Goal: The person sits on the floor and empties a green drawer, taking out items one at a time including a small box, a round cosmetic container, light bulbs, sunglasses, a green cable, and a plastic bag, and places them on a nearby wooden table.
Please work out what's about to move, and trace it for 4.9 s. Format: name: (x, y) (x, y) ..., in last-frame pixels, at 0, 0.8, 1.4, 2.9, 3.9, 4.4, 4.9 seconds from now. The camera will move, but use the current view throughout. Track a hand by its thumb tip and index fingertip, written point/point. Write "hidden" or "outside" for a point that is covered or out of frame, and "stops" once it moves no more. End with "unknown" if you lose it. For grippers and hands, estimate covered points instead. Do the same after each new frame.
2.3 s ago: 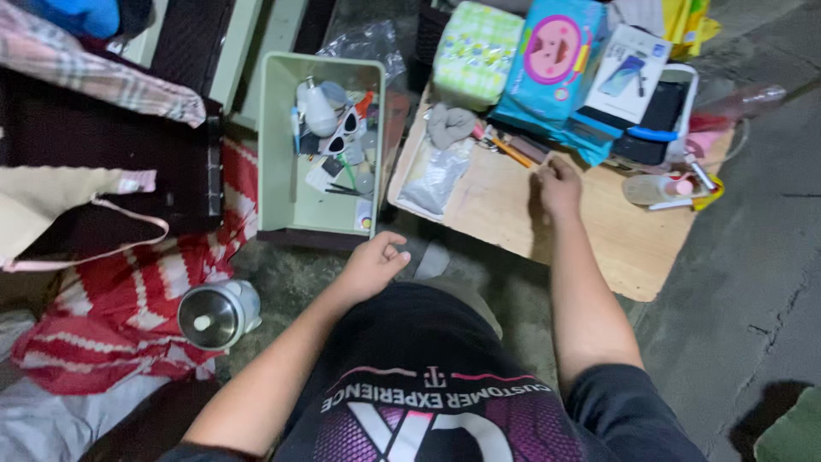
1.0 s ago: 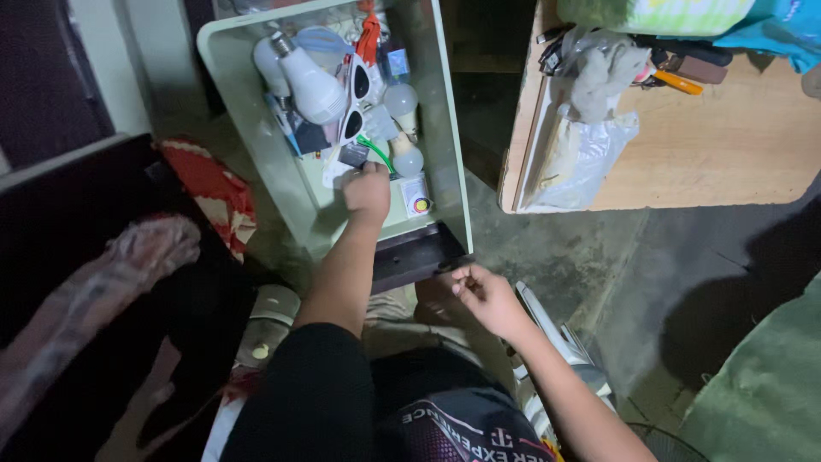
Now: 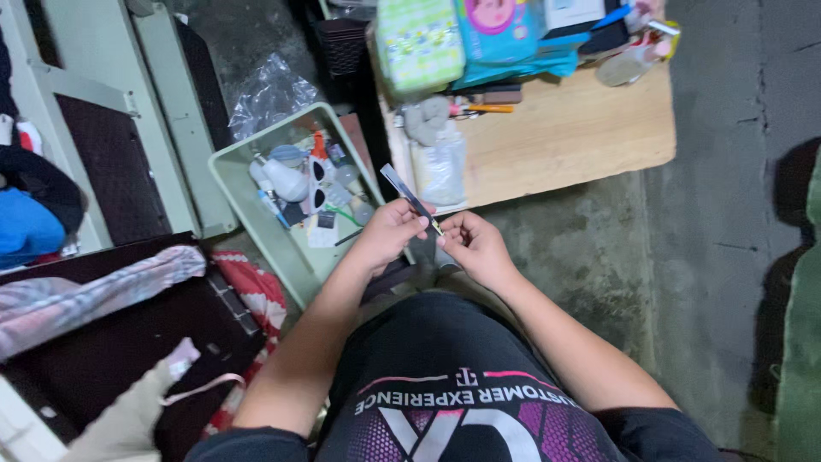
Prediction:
slim makeup pencil with gold tip: (412, 200) (476, 101) (483, 95) stops
long dark makeup pencil: (349, 237) (349, 237) (349, 237) (376, 245) (455, 179) (498, 159) (489, 133)
left hand: (425, 221)/(432, 212) (401, 243)/(393, 234) (399, 243)/(390, 235) (385, 279)/(379, 273) (440, 241)/(451, 211) (483, 194)/(478, 173) (512, 184)/(507, 176)
right hand: (441, 240)/(443, 231) (484, 120)/(485, 111) (489, 118)/(497, 98) (467, 310)/(467, 296) (457, 220)/(454, 210) (512, 207)/(508, 195) (538, 180)/(530, 158)

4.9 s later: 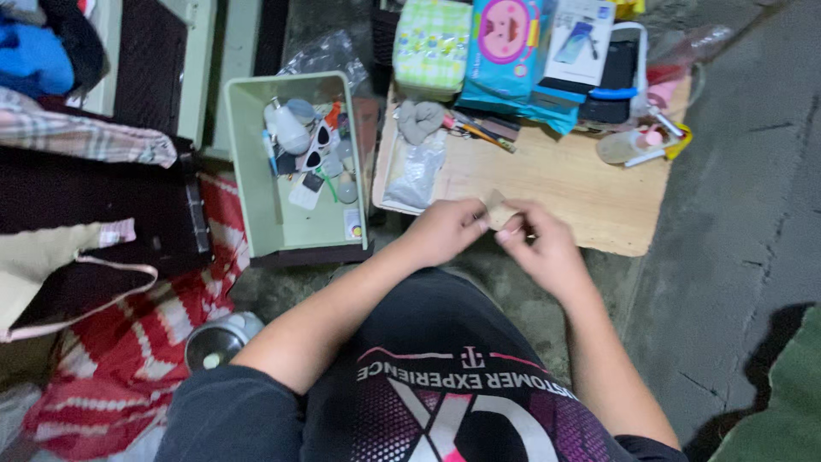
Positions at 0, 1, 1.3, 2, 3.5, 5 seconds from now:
long dark makeup pencil: (484, 173) (498, 139) (499, 133) hidden hidden hidden
small black cardboard box: (312, 182) (312, 182) (312, 182) (312, 182) (374, 221) (397, 273)
left hand: (483, 227)/(483, 219) (364, 216)/(351, 193) (342, 233)/(331, 213) (328, 220)/(314, 208) (350, 250)/(352, 202) (368, 316)/(369, 251)
right hand: (501, 231)/(504, 209) (522, 154)/(522, 148) (524, 137)/(524, 136) (478, 238)/(477, 235) (364, 252)/(370, 196) (388, 313)/(395, 243)

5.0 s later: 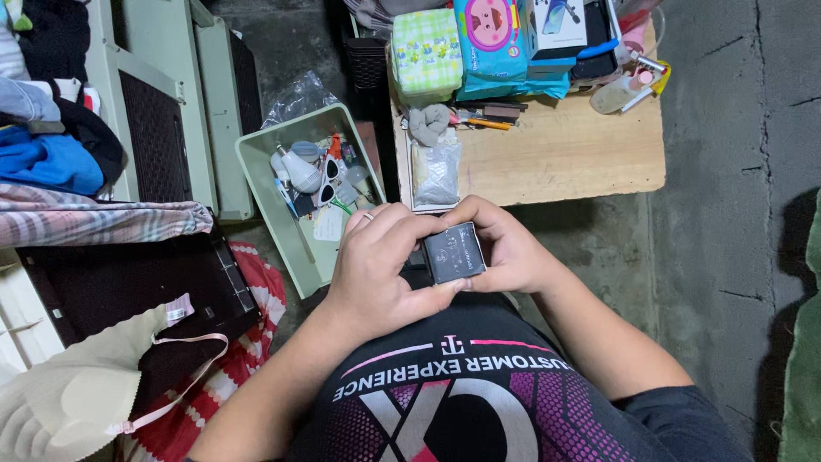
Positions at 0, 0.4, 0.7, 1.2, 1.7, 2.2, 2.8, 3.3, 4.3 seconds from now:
small black cardboard box: (454, 253) (452, 248) (458, 251) (464, 252) (444, 225) (450, 230) (441, 228) (443, 233) (458, 225)
left hand: (454, 288)/(440, 228) (451, 280)/(439, 222) (456, 282)/(443, 224) (462, 284)/(449, 224) (448, 241)/(441, 199) (438, 239)/(452, 207) (444, 237)/(448, 206) (437, 234)/(447, 201) (446, 250)/(443, 244)
right hand: (462, 287)/(445, 226) (474, 279)/(459, 217) (482, 281)/(468, 221) (487, 281)/(473, 223) (463, 253)/(462, 209) (456, 255)/(450, 208) (457, 255)/(443, 209) (449, 257)/(440, 214) (472, 249)/(471, 201)

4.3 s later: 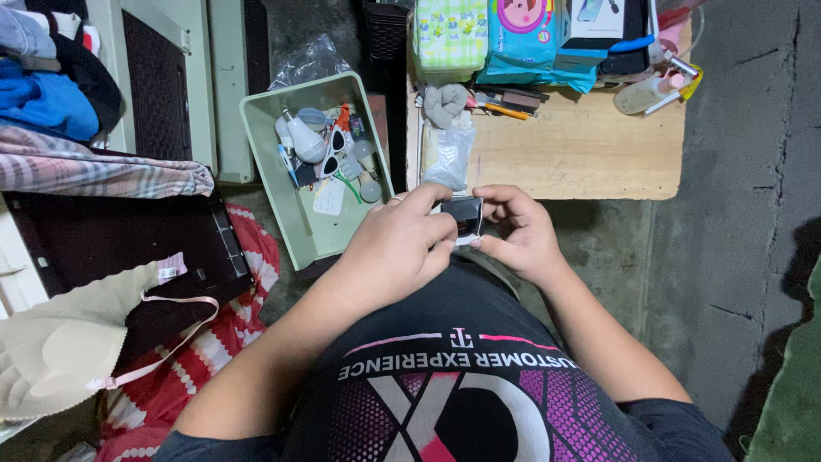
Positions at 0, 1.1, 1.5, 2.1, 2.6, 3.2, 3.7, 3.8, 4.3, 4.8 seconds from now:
small black cardboard box: (462, 217) (458, 218) (457, 220) (458, 222) (461, 226) (469, 231) (505, 242) (513, 241) (529, 236) (508, 249)
round glass cosmetic jar: hidden hidden hidden (429, 227) (434, 227) (445, 231) (423, 218) (423, 211) (435, 220) (445, 235)
round black jar lid: hidden (449, 220) (445, 224) (416, 226) (421, 226) (432, 232) (400, 214) (399, 206) (413, 210) (428, 214)
left hand: (449, 243)/(445, 237) (439, 247)/(452, 203) (432, 246)/(448, 202) (415, 245)/(422, 204) (412, 252)/(417, 205) (419, 258)/(426, 204) (389, 227)/(424, 178) (387, 213)/(428, 181) (401, 205)/(457, 191) (409, 218)/(463, 199)
right hand: (474, 244)/(479, 194) (471, 244)/(467, 192) (461, 244)/(455, 197) (469, 249)/(462, 199) (474, 255)/(471, 202) (480, 261)/(484, 208) (528, 243)/(499, 220) (537, 238)/(506, 225) (506, 261)/(506, 218) (448, 276)/(467, 199)

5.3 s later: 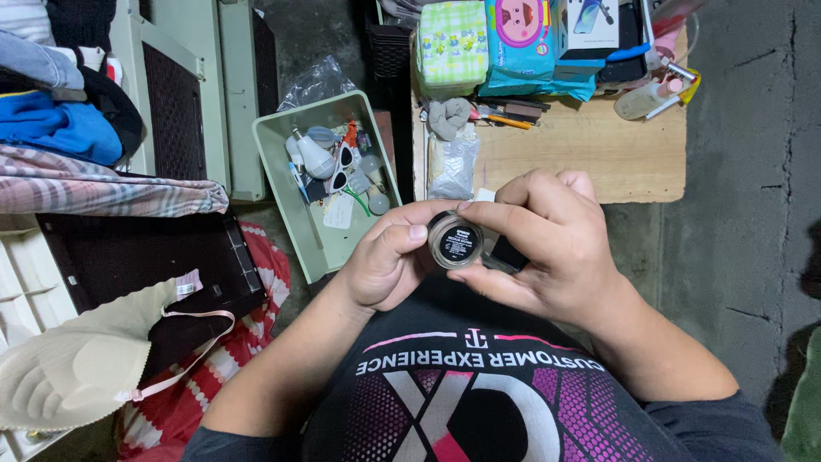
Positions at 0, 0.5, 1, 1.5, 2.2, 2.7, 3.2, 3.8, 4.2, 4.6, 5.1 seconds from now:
small black cardboard box: (508, 253) (507, 254) (508, 249) (489, 272) (465, 272) (450, 265) (464, 274) (452, 268) (449, 269) (457, 280) (471, 286)
round glass cosmetic jar: (455, 243) (457, 241) (460, 239) (471, 230) (453, 225) (443, 222) (447, 223) (453, 224) (448, 228) (447, 233) (460, 238)
round black jar lid: (439, 222) (440, 222) (442, 221) (450, 229) (437, 221) (429, 217) (444, 232) (436, 223) (421, 216) (421, 231) (414, 233)
left hand: (422, 228)/(472, 209) (422, 227)/(474, 209) (427, 225)/(473, 204) (448, 260)/(470, 196) (468, 255)/(446, 225) (442, 242)/(422, 182) (472, 261)/(442, 208) (457, 248)/(421, 208) (446, 209)/(402, 224) (417, 206)/(409, 235) (393, 199)/(429, 229)
right hand: (457, 275)/(470, 209) (458, 273)/(471, 210) (463, 273)/(479, 210) (494, 231)/(451, 211) (471, 232)/(433, 219) (454, 234)/(427, 210) (476, 235)/(424, 210) (462, 237)/(439, 208) (455, 243)/(438, 206) (472, 244)/(435, 209) (493, 248)/(443, 219)

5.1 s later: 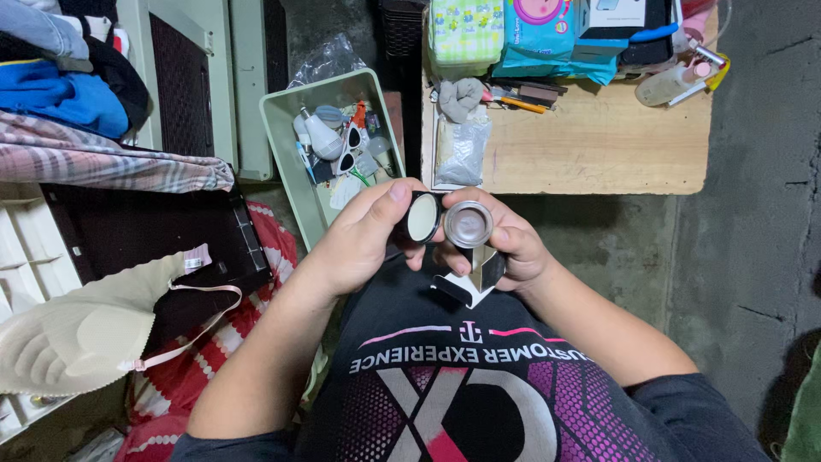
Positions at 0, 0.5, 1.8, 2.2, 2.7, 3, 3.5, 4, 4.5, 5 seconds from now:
small black cardboard box: (477, 273) hidden (483, 227) (482, 221) (469, 241) (476, 252) (472, 230) (478, 246) (481, 256) (501, 264)
round glass cosmetic jar: (468, 223) hidden (455, 211) (461, 211) (458, 204) (472, 218) (448, 211) (440, 227) (445, 241) (464, 246)
round black jar lid: (421, 217) (414, 213) (435, 208) (441, 209) (440, 202) (459, 221) (432, 207) (421, 215) (428, 224) (447, 228)
left hand: (400, 180)/(436, 213) (391, 180)/(430, 212) (444, 229)/(431, 196) (448, 239)/(441, 191) (453, 238)/(444, 170) (448, 244)/(470, 193) (433, 218)/(448, 188) (404, 216)/(453, 206) (407, 241)/(466, 212) (425, 251)/(479, 212)
right hand: (502, 235)/(451, 204) (669, 378)/(639, 392) (450, 242)/(456, 188) (462, 232)/(459, 189) (470, 221)/(452, 188) (485, 184)/(447, 203) (444, 234)/(456, 185) (444, 258)/(448, 200) (445, 273)/(448, 199) (454, 283)/(469, 214)

